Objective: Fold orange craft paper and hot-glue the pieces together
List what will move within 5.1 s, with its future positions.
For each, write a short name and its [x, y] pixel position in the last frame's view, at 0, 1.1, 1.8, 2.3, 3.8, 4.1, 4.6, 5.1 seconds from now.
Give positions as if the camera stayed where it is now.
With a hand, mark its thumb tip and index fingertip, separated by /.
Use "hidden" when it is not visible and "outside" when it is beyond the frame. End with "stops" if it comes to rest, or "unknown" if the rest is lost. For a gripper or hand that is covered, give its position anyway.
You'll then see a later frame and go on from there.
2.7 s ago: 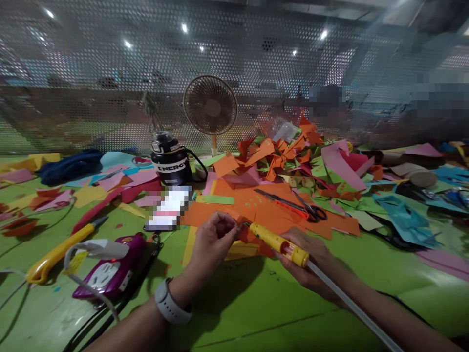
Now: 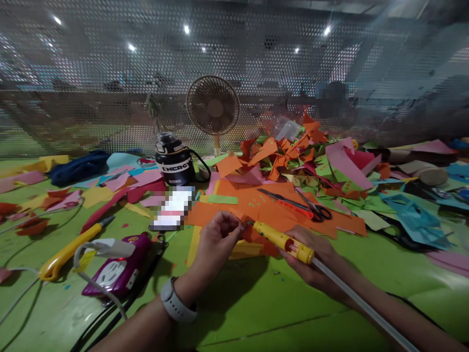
yellow hot glue gun: [283, 242] [285, 239] [282, 248] [289, 243] [330, 221] stops
folded orange paper cutout: [254, 233] [254, 233] [257, 237] [260, 238] [268, 241] [266, 240] [266, 242] [266, 245]
left hand: [249, 225]/[237, 225] [248, 225]/[237, 225] [246, 225]/[248, 226] [246, 225]/[246, 227] [253, 229]/[254, 233] [254, 231]/[255, 233] stops
right hand: [287, 248]/[283, 246] [286, 246]/[287, 249] [288, 253]/[280, 243] [293, 247]/[286, 238] [279, 227]/[275, 228] [264, 227]/[258, 226] [264, 232]/[259, 234] [264, 232]/[258, 233]

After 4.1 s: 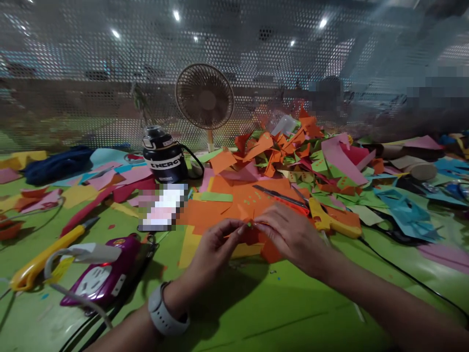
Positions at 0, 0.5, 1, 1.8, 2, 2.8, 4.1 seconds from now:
left hand: [249, 231]/[251, 232] [250, 233]/[253, 234] [249, 233]/[253, 234] [252, 233]/[243, 219] stops
right hand: [260, 226]/[254, 225] [260, 232]/[255, 233] [260, 232]/[254, 233] [270, 235]/[260, 229] stops

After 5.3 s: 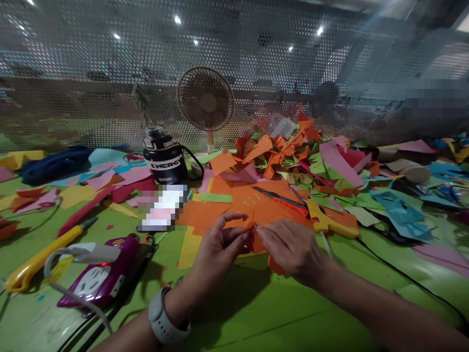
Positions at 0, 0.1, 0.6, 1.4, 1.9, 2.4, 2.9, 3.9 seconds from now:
folded orange paper cutout: [259, 242] [259, 242] [259, 242] [256, 239] [266, 243] [257, 257] [265, 245] [266, 236]
left hand: [255, 234]/[245, 220] [254, 234]/[246, 219] [254, 235]/[245, 220] [254, 234]/[245, 219] [255, 232]/[244, 216] [252, 231]/[239, 217] [251, 227]/[241, 213] [250, 230]/[244, 233]
right hand: [264, 234]/[259, 231] [264, 234]/[259, 231] [261, 235]/[259, 232] [258, 239]/[257, 234] [264, 226]/[265, 234] [254, 244]/[255, 249] [259, 230]/[267, 238] [308, 188]/[301, 192]

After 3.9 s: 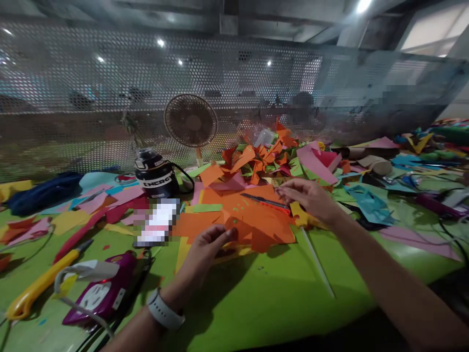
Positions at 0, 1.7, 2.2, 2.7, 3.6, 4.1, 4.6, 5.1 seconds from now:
yellow hot glue gun: [302, 216] [254, 233] [256, 227] [255, 226] [255, 226] [256, 227] [267, 215] [275, 205]
folded orange paper cutout: [251, 235] [232, 219] [233, 223] [233, 224] [232, 224] [233, 223] [232, 223] [229, 219]
left hand: [236, 231]/[232, 235] [220, 222]/[219, 220] [223, 223]/[223, 219] [224, 223]/[224, 220] [224, 223]/[225, 219] [223, 224]/[225, 219] [225, 224]/[224, 219] [214, 218]/[214, 218]
right hand: [280, 190]/[278, 193] [243, 250]/[252, 247] [246, 239]/[248, 244] [246, 236]/[241, 246] [246, 238]/[241, 244] [245, 240]/[248, 246] unknown

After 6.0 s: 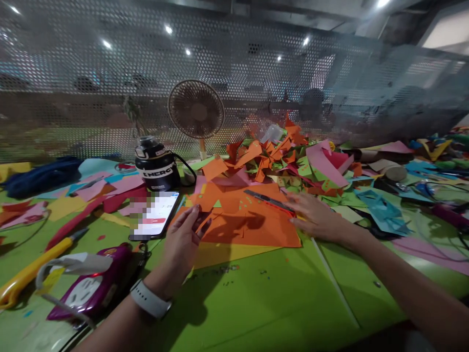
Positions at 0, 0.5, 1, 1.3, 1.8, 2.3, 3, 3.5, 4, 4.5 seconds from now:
folded orange paper cutout: [223, 205] [227, 205] [225, 204] [226, 205] [222, 203] [221, 201] [228, 212] [229, 211] [230, 213] [242, 217]
left hand: [199, 207]/[198, 208] [203, 209]/[203, 210] [201, 210]/[201, 210] [201, 210]/[201, 210] [197, 208]/[197, 209] [196, 210]/[197, 208] [206, 212]/[207, 211] [208, 214]/[208, 213] [209, 214]/[210, 213] [229, 216]/[231, 216]
right hand: [291, 216]/[282, 203] [291, 224]/[293, 207] [291, 225]/[295, 202] [294, 223]/[292, 207] [292, 218]/[292, 195] [250, 218]/[249, 199] [276, 185]/[252, 195] [251, 219]/[248, 203] [254, 199]/[246, 196] [266, 200]/[245, 199]

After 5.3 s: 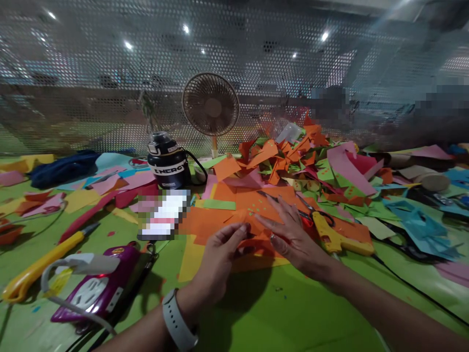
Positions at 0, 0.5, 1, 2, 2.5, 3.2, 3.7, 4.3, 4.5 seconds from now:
folded orange paper cutout: [258, 235] [260, 237] [264, 237] [270, 240] [268, 242] [268, 244] [268, 246] [269, 245] [267, 249]
left hand: [252, 228]/[251, 229] [255, 230]/[255, 231] [260, 234]/[257, 235] [258, 235]/[253, 230] [256, 237]/[249, 236] [257, 236]/[249, 235] [257, 235]/[246, 225] [255, 230]/[244, 217] [259, 233]/[244, 216]
right hand: [265, 242]/[253, 218] [263, 249]/[250, 222] [270, 229]/[262, 206] [272, 231]/[264, 208] [272, 235]/[263, 211] [271, 236]/[262, 212] [268, 238]/[259, 215] [268, 240]/[257, 217] [264, 244]/[253, 220]

